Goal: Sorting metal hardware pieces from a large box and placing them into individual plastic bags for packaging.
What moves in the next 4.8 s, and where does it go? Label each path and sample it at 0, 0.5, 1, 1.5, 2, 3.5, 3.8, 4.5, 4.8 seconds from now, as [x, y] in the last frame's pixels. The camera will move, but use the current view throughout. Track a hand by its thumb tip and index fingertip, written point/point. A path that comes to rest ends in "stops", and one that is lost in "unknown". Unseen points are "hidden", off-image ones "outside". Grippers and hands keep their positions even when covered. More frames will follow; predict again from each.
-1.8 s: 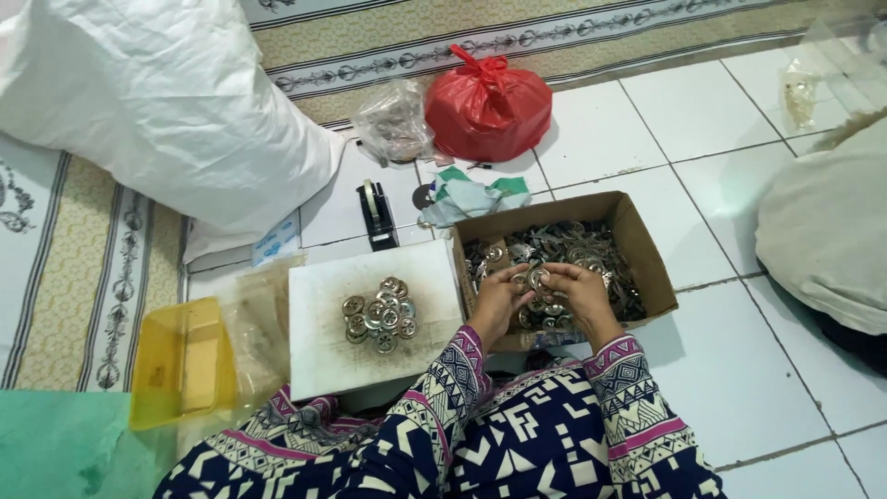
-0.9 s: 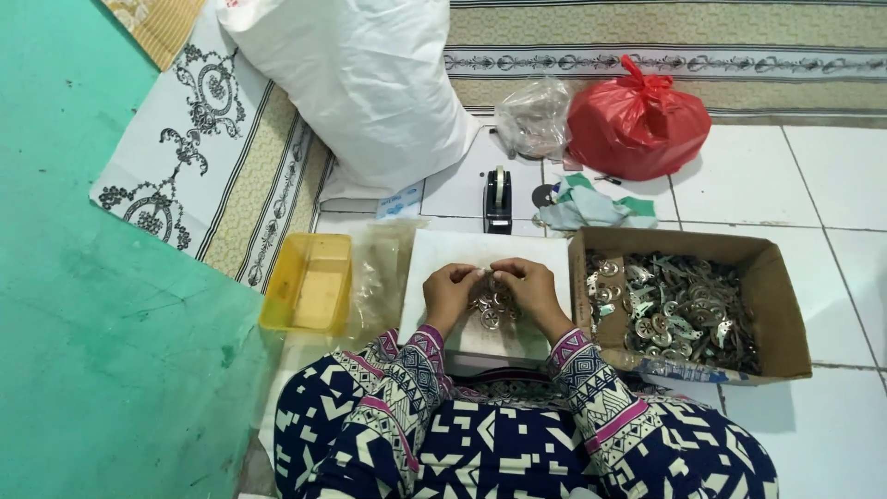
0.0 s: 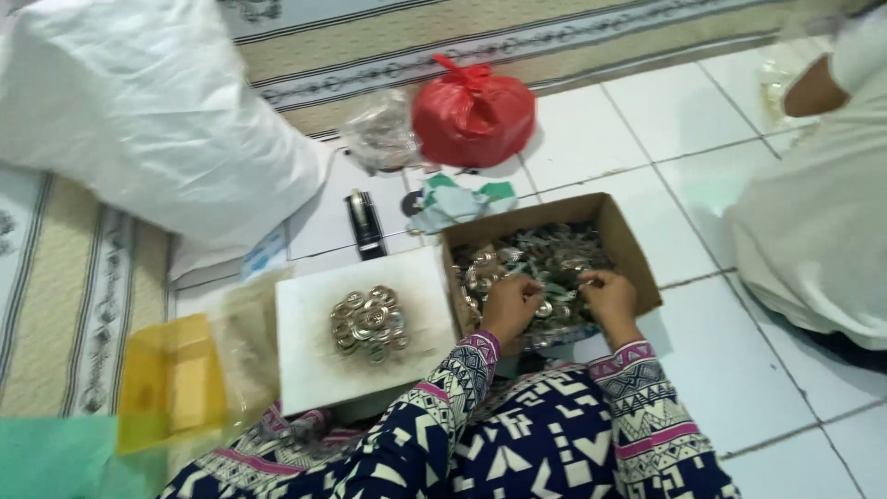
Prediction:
few round silver metal pieces: hidden [530, 292] [548, 298] [538, 299] [509, 284] [360, 304] hidden hidden hidden
left hand: [537, 299]/[538, 292] [532, 306]/[525, 296] [540, 308]/[543, 301] [545, 311]/[541, 296] [524, 283]/[503, 276] [346, 322]/[346, 305] [450, 300]/[452, 290] [519, 298]/[517, 291] [521, 291]/[518, 285]
right hand: [584, 292]/[581, 281] [535, 307]/[534, 289] [558, 304]/[562, 300] [552, 300]/[554, 296] [549, 284]/[555, 280] [401, 300]/[396, 288] [490, 291]/[488, 282] [556, 317]/[560, 313] [541, 320]/[552, 310]

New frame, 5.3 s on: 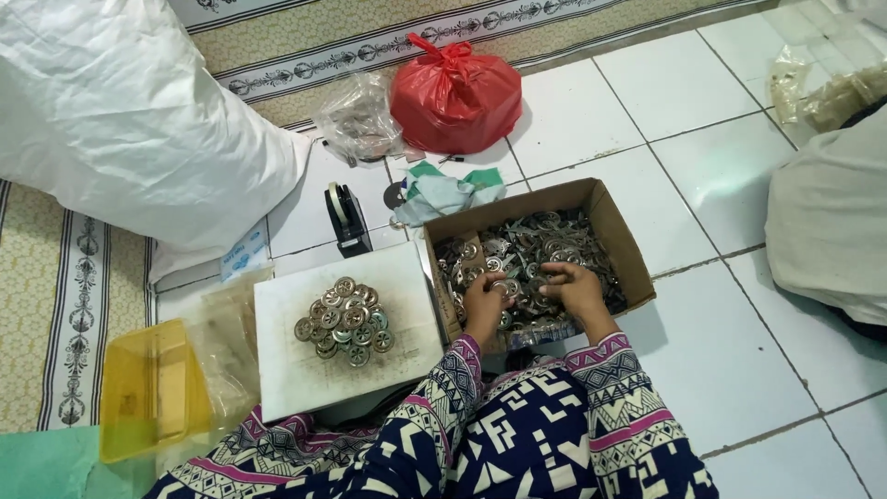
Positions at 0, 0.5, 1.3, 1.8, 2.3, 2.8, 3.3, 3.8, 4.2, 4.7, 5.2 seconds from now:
few round silver metal pieces: [502, 286] [532, 281] [526, 278] [497, 283] [373, 318] [328, 327] hidden hidden hidden hidden hidden
left hand: [503, 288]/[504, 276] [533, 277]/[523, 269] [520, 277]/[513, 271] [489, 302]/[488, 280] [364, 329]/[355, 308] [299, 342]/[300, 323] [396, 324]/[402, 311] [505, 312]/[507, 306] [513, 320]/[509, 309] [519, 277]/[514, 273] [518, 312]/[522, 296]
right hand: [539, 294]/[544, 269] [537, 281]/[543, 271] [535, 275]/[535, 272] [505, 283]/[515, 271] [382, 316]/[393, 304] [350, 322]/[353, 306] [422, 303]/[424, 292] [565, 312]/[563, 305] [548, 306]/[553, 313] [529, 286]/[532, 275] [525, 274]/[522, 256]

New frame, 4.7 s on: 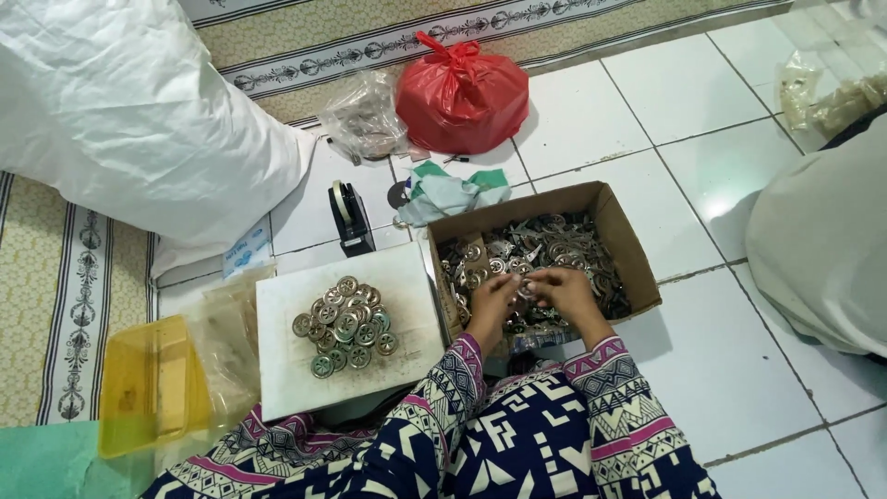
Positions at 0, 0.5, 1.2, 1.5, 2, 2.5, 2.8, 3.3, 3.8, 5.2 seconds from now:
small clear plastic bag: hidden hidden hidden hidden hidden hidden hidden hidden [227, 328] [242, 369]
few round silver metal pieces: [524, 287] [515, 300] [514, 287] [494, 286] [379, 302] [329, 317] [315, 323] hidden hidden hidden
left hand: [521, 278]/[515, 274] [518, 313]/[523, 298] [495, 282]/[496, 275] [487, 293]/[475, 277] [375, 306]/[363, 298] [317, 332]/[313, 322] [300, 339]/[299, 328] [192, 401]/[205, 384] [221, 362]/[220, 358] [239, 376]/[220, 382]
right hand: [530, 287]/[533, 276] [526, 275]/[524, 257] [526, 292]/[531, 283] [506, 290]/[509, 280] [391, 307]/[392, 291] [359, 314]/[356, 302] [335, 316]/[336, 306] [222, 382]/[220, 368] [243, 376]/[244, 372] [255, 369]/[268, 325]

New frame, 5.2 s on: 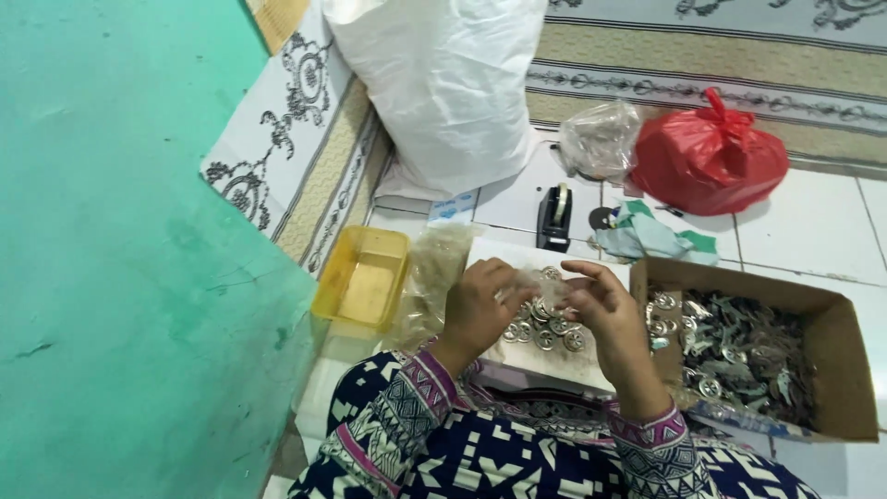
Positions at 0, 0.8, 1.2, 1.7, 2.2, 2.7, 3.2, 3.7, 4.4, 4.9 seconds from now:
small clear plastic bag: [541, 287] [540, 279] [533, 254] [529, 279] [529, 277] [535, 285] [521, 279] [527, 295] [523, 301] [495, 294]
left hand: [537, 291]/[517, 288] [535, 285]/[524, 283] [503, 283]/[505, 272] [539, 337]/[531, 295] [518, 278]/[501, 257] [542, 312]/[522, 287] [501, 270]/[477, 247] [510, 292]/[522, 297] [514, 301]/[520, 295] [473, 296]/[475, 292]
right hand: [566, 291]/[566, 262] [550, 284]/[551, 282] [538, 291]/[549, 266] [552, 275]/[571, 240] [550, 274]/[534, 237] [543, 298]/[562, 231] [535, 285]/[534, 247] [547, 305]/[540, 242] [539, 318]/[523, 306] [547, 307]/[546, 286]

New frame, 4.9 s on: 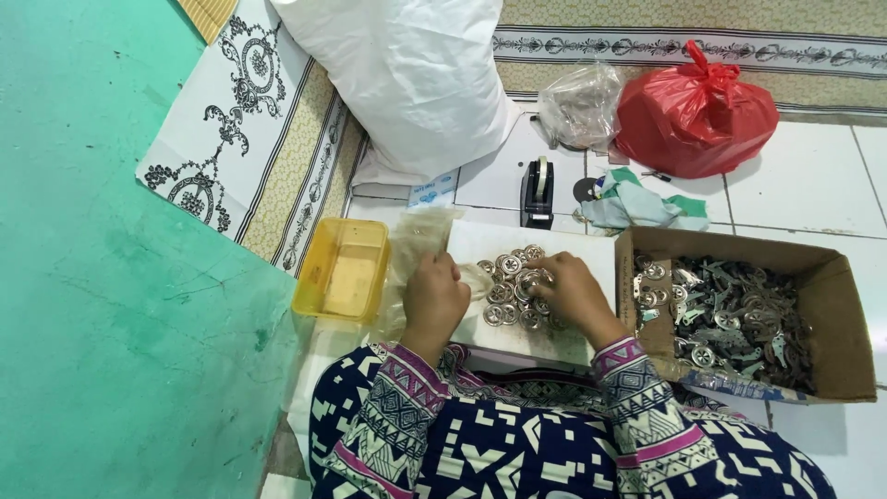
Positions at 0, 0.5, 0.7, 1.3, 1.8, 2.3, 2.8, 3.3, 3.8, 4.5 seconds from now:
small clear plastic bag: [474, 281] [505, 301] [506, 302] [519, 302] [512, 304] [518, 299] [514, 312] [518, 316] [515, 314] [509, 311]
handful of round metal pieces: hidden [531, 284] [532, 285] [559, 267] [524, 293] hidden hidden hidden hidden hidden
handful of round metal pieces: hidden hidden hidden hidden hidden hidden [555, 283] [545, 282] [549, 281] [531, 280]
left hand: [452, 285]/[453, 281] [487, 304]/[482, 297] [488, 306]/[484, 300] [503, 310]/[498, 302] [510, 307]/[510, 291] [506, 306]/[519, 286] [500, 314]/[515, 301] [503, 316]/[519, 304] [502, 313]/[518, 293] [500, 307]/[508, 284]
right hand: [530, 290]/[528, 268] [531, 297]/[526, 275] [534, 295]/[529, 276] [558, 271]/[554, 255] [524, 305]/[509, 289] [541, 289]/[527, 271] [556, 310]/[554, 254] [541, 309]/[539, 268] [547, 295]/[548, 277] [530, 298]/[526, 276]

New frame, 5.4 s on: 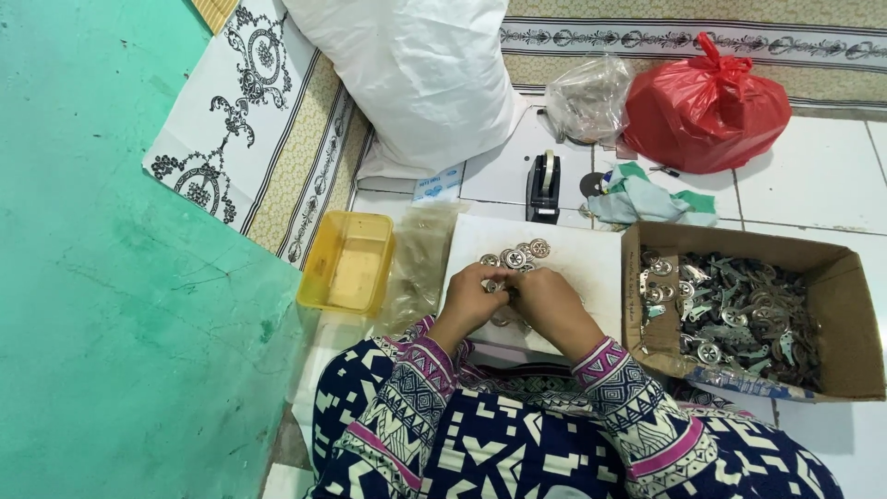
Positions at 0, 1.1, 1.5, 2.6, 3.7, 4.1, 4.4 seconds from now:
small clear plastic bag: [509, 310] [504, 296] [518, 309] [507, 304] [505, 288] stops
handful of round metal pieces: hidden [558, 300] [556, 294] [519, 294] hidden hidden hidden
left hand: [505, 298]/[509, 276] [494, 298]/[500, 282] [506, 304]/[513, 294] [497, 294]/[493, 293] [494, 297]/[488, 273] [486, 294]/[484, 282] [493, 293]/[491, 287]
right hand: [513, 300]/[508, 292] [558, 283]/[556, 266] [547, 314]/[557, 288] [515, 304]/[508, 287] [524, 293]/[521, 275] [537, 286]/[527, 269] [535, 288]/[521, 275]

